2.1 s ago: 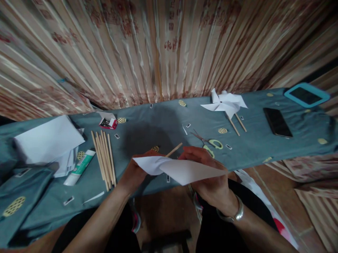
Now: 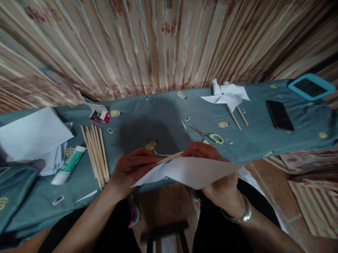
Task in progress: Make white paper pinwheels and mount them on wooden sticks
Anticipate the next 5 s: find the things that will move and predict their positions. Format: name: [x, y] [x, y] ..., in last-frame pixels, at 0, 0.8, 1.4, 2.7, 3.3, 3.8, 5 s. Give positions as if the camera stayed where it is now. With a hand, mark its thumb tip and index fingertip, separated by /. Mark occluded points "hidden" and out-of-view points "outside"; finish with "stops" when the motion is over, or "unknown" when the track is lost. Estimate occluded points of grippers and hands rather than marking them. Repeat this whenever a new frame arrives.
white paper pinwheel: [180, 170] [168, 151] [165, 145] [147, 118] [144, 118] [146, 119] [153, 115]
wooden stick: [165, 160] hidden hidden [142, 153] [144, 151] [146, 151] [154, 145]
left hand: [161, 165]/[161, 161] [160, 163]/[161, 164] [155, 157]/[157, 158] [148, 145]/[146, 141] [148, 146]/[146, 141] [150, 146]/[148, 142] [156, 153]/[155, 146]
right hand: [188, 167]/[189, 146] [180, 152]/[182, 140] [171, 146]/[175, 136] [169, 138]/[169, 140] [145, 168]/[145, 168] [142, 170]/[143, 170] [164, 143]/[167, 137]

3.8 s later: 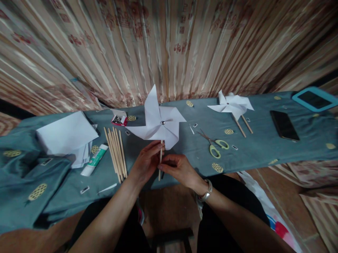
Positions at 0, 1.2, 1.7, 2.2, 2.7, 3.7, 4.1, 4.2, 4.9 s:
white paper pinwheel: [163, 123] [168, 121] [171, 121] [167, 118] [170, 121] [166, 118] [164, 117] [165, 118] [167, 119]
wooden stick: [161, 150] [168, 146] [169, 158] [167, 154] [166, 158] [164, 147] [164, 142] [165, 142] [166, 147]
left hand: [165, 146]/[163, 142] [171, 152]/[168, 147] [173, 153]/[172, 148] [170, 151]/[168, 147] [169, 153]/[167, 150] [167, 150]/[164, 146] stops
right hand: [157, 167]/[157, 167] [178, 143]/[180, 139] [173, 149]/[176, 143] [191, 130]/[189, 134] [187, 128]/[189, 123] [182, 133]/[184, 129] [178, 138]/[179, 134] [176, 140]/[177, 136] [191, 128]/[192, 129]

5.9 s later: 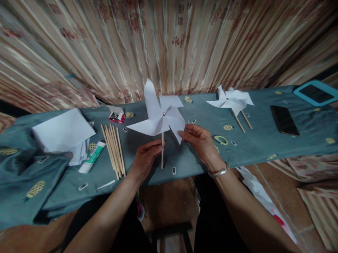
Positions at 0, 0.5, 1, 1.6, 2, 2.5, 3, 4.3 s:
white paper pinwheel: [164, 114] [165, 115] [167, 116] [167, 116] [168, 115] [169, 116] [171, 117] [169, 118]
wooden stick: [163, 139] [163, 153] [164, 144] [165, 142] [165, 141] [165, 140] [166, 141] [167, 155]
left hand: [165, 146]/[162, 141] [166, 147]/[164, 142] [168, 148]/[165, 142] [167, 148]/[165, 143] [168, 148]/[165, 142] [168, 148]/[165, 142] [168, 148]/[166, 143] [170, 150]/[170, 145]
right hand: [179, 134]/[181, 128] [166, 144]/[169, 143] [184, 129]/[187, 124] [181, 132]/[184, 127] [183, 132]/[185, 127] [183, 133]/[184, 128] [182, 132]/[181, 132] [176, 135]/[175, 140]

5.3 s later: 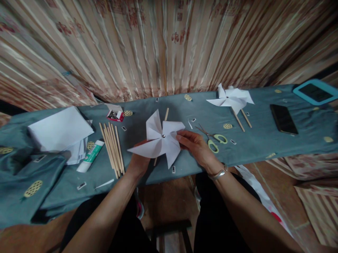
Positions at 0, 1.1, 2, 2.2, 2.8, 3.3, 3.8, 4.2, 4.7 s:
white paper pinwheel: [163, 136] [154, 142] [153, 154] [153, 158] [156, 159] [158, 159] [177, 149] [192, 148] [193, 148]
wooden stick: hidden [154, 125] [152, 132] [152, 133] [156, 139] [160, 138] [163, 139] [167, 143] [168, 145]
right hand: [176, 137]/[175, 137] [158, 141]/[158, 132] [160, 146]/[157, 148] [162, 149]/[156, 152] [165, 152]/[161, 151] [165, 151]/[158, 150] [186, 146]/[178, 143] [202, 145]/[193, 139] [202, 144]/[193, 139]

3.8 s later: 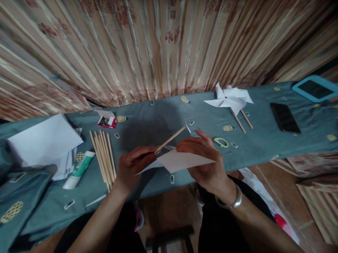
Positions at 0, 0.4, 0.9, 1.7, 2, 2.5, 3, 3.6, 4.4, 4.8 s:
white paper pinwheel: [174, 161] [191, 160] [193, 161] [192, 161] [193, 163] [193, 162] [193, 161] [193, 162] [198, 165] [198, 169]
wooden stick: [160, 148] [163, 153] [165, 155] [165, 155] [165, 154] [165, 155] [165, 156] [165, 157] [164, 159] [158, 164]
left hand: [158, 155]/[157, 151] [160, 159]/[158, 158] [161, 161]/[160, 159] [157, 161]/[159, 158] [157, 160]/[159, 158] [158, 161]/[160, 158] [159, 161]/[161, 160] [158, 162]/[161, 159] [149, 167]/[160, 165] [145, 172]/[157, 167]
right hand: [185, 156]/[176, 154] [202, 156]/[192, 150] [203, 155]/[192, 150] [202, 156]/[192, 151] [202, 157]/[192, 153] [203, 156]/[192, 153] [201, 157]/[192, 152] [201, 157]/[193, 151] [204, 159]/[195, 153] [197, 166]/[191, 149]

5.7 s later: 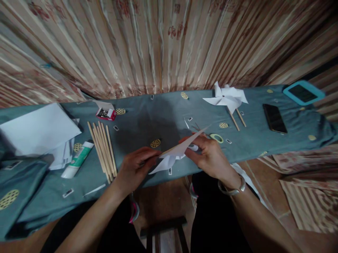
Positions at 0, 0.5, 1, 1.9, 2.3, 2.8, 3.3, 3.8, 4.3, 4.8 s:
white paper pinwheel: [177, 152] [167, 153] [167, 158] [174, 163] [166, 169] stops
wooden stick: [159, 156] [148, 158] [153, 173] [163, 205] [165, 212] [168, 213] [169, 209] [169, 208] [168, 208] [167, 211]
left hand: [158, 157]/[163, 155] [164, 157]/[165, 158] [167, 166]/[166, 161] [175, 184]/[175, 169] [173, 190]/[174, 184] [173, 185]/[173, 184] [173, 184]/[173, 185] [174, 185]/[172, 184] [173, 185]/[172, 185] [170, 187]/[172, 186]
right hand: [184, 147]/[178, 149] [172, 152]/[167, 151] [169, 159]/[168, 156] [174, 164]/[176, 161] [170, 168]/[169, 168] [168, 169]/[168, 167] [169, 169]/[171, 169] [168, 168]/[173, 168] [167, 168]/[173, 168] [168, 170]/[171, 168]

